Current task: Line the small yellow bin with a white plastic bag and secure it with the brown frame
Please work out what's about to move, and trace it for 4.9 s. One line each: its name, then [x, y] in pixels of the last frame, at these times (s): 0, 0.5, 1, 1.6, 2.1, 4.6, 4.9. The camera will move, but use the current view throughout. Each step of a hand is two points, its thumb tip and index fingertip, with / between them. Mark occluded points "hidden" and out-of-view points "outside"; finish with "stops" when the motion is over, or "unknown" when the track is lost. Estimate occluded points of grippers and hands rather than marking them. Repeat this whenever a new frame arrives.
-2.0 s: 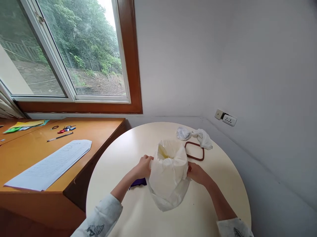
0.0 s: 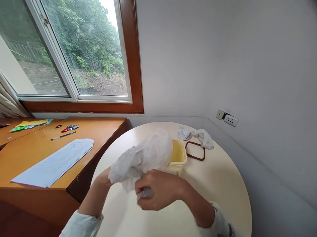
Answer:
white plastic bag: [141, 159] [123, 163] [131, 153] stops
small yellow bin: [177, 157] [177, 157] [177, 157] [177, 157] [177, 157] [179, 170] [176, 169]
purple cloth: [141, 169] [141, 169] [135, 174] [151, 194] [179, 141] [168, 178] [174, 188]
left hand: [125, 168]/[127, 164] [119, 153]/[123, 156] [124, 155]/[122, 144] [121, 158]/[126, 149] [144, 160]/[145, 149] [177, 196]/[160, 158] [176, 193]/[161, 159]
right hand: [142, 202]/[144, 200] [131, 198]/[129, 200] [137, 191]/[134, 177] [161, 185]/[155, 190] [180, 147]/[177, 141] [169, 188]/[168, 186] [181, 187]/[185, 199]

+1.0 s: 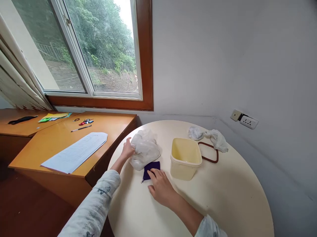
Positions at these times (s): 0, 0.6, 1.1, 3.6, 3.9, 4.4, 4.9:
small yellow bin: [186, 158] [186, 158] [186, 158] [197, 171] [195, 170] [201, 173] [199, 166]
purple cloth: [151, 170] [170, 193] [198, 141] [182, 178] [193, 192] [184, 180] [200, 182]
left hand: [136, 150]/[134, 139] [134, 153]/[139, 144] [158, 157]/[159, 146] [192, 197]/[176, 156] [191, 194]/[177, 157] [194, 197]/[185, 159] [189, 188]/[184, 146]
right hand: [150, 186]/[147, 172] [176, 183]/[169, 187] [199, 148]/[195, 141] [182, 188]/[181, 185] [200, 188]/[204, 202] [188, 189]/[189, 191] [208, 202]/[200, 190]

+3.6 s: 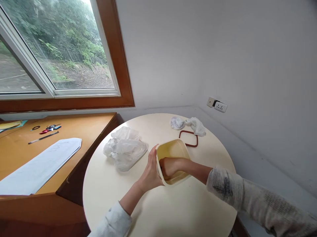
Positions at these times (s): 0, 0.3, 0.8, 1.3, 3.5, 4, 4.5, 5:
small yellow bin: [173, 160] [171, 159] [176, 162] [176, 155] [171, 159] [172, 153] [169, 149] [167, 151]
purple cloth: [163, 169] [171, 181] [166, 171] [178, 169] [162, 164] [172, 166] [159, 157] [166, 163]
left hand: [173, 184]/[154, 150] [172, 182]/[155, 151] [175, 184]/[162, 151] [170, 177]/[161, 138] [166, 169]/[160, 147] [166, 171]/[163, 139] [165, 161]/[151, 145] [167, 163]/[154, 143]
right hand: [165, 178]/[164, 176] [177, 176]/[181, 187] [170, 177]/[171, 179] [186, 186]/[179, 177] [162, 166]/[161, 167] [180, 176]/[173, 170] [160, 163]/[157, 157] [172, 167]/[169, 169]

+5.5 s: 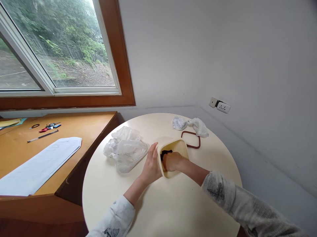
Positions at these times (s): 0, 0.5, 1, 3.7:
small yellow bin: [173, 155] [174, 149] [173, 148] hidden
purple cloth: [165, 155] [174, 167] [164, 164] [145, 142]
left hand: [170, 167]/[160, 146] [168, 168]/[161, 136] [168, 162]/[153, 144] unknown
right hand: [164, 167]/[164, 164] [184, 170]/[175, 169] [169, 169]/[166, 166] [151, 145]/[147, 147]

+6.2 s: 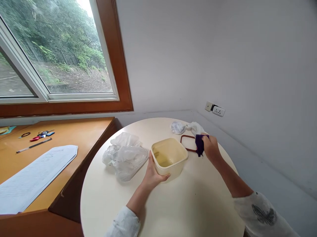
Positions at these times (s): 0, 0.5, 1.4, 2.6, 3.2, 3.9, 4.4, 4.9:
small yellow bin: [169, 158] [169, 158] [164, 148] [161, 139] stops
purple cloth: [200, 144] [198, 149] [195, 156] [186, 195] [204, 160] [169, 174] [181, 170] [172, 171]
brown square frame: [189, 144] [189, 144] [191, 146] [184, 175] [179, 182] [179, 192] [174, 180] [171, 190]
left hand: [170, 174]/[157, 150] [170, 174]/[155, 149] [159, 160]/[150, 148] [173, 174]/[173, 169] [169, 169]/[168, 171] [166, 164]/[167, 173] [160, 161]/[157, 171] [166, 163]/[163, 174]

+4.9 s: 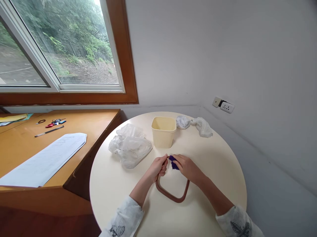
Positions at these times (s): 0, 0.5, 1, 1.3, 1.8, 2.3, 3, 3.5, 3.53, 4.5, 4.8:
purple cloth: [174, 162] [175, 164] [175, 161] [173, 164] [174, 164] [182, 165] [190, 161] [193, 160] [192, 160] [174, 166] [170, 165]
brown square frame: [172, 180] [164, 160] [168, 169] [162, 162] [163, 159] [161, 155] [164, 162] [165, 164] [164, 164] [160, 164] [160, 164]
left hand: [168, 154]/[165, 164] [152, 147]/[152, 158] [161, 150]/[155, 160] [151, 147]/[149, 157] [151, 149]/[150, 160] [146, 147]/[148, 155] [153, 149]/[153, 155] [157, 157]/[153, 149] [157, 157]/[154, 149] [171, 161]/[174, 161] [168, 158]/[170, 159]
right hand: [177, 160]/[171, 159] [177, 158]/[173, 155] [176, 156]/[172, 152] [174, 158]/[171, 156] [176, 161]/[174, 156] [185, 156]/[180, 157] [191, 158]/[191, 155] [194, 155]/[193, 154] [194, 154]/[193, 153] [174, 158]/[169, 157] [178, 157]/[174, 156]

